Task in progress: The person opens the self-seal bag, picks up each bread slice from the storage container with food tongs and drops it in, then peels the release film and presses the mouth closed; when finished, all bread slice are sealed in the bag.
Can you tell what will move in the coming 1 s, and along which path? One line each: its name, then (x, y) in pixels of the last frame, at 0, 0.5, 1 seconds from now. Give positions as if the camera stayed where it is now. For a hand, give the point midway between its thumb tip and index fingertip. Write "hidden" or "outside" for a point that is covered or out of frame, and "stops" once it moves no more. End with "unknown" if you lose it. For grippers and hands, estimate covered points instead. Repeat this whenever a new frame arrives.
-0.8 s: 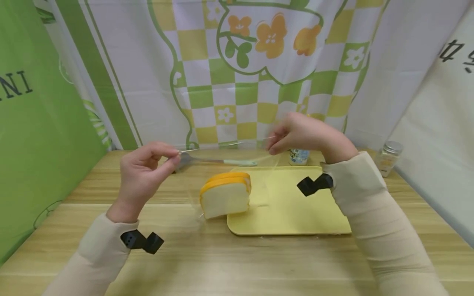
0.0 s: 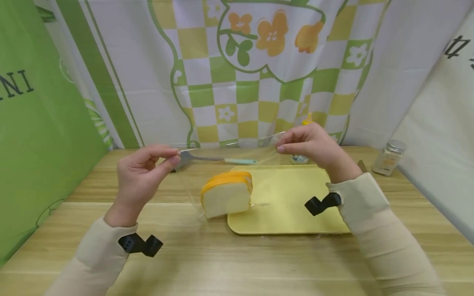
clear self-seal bag with bread slices: (228, 183) (193, 193) (186, 199)
left hand: (183, 157) (134, 150) (150, 147)
right hand: (279, 149) (251, 152) (230, 154)

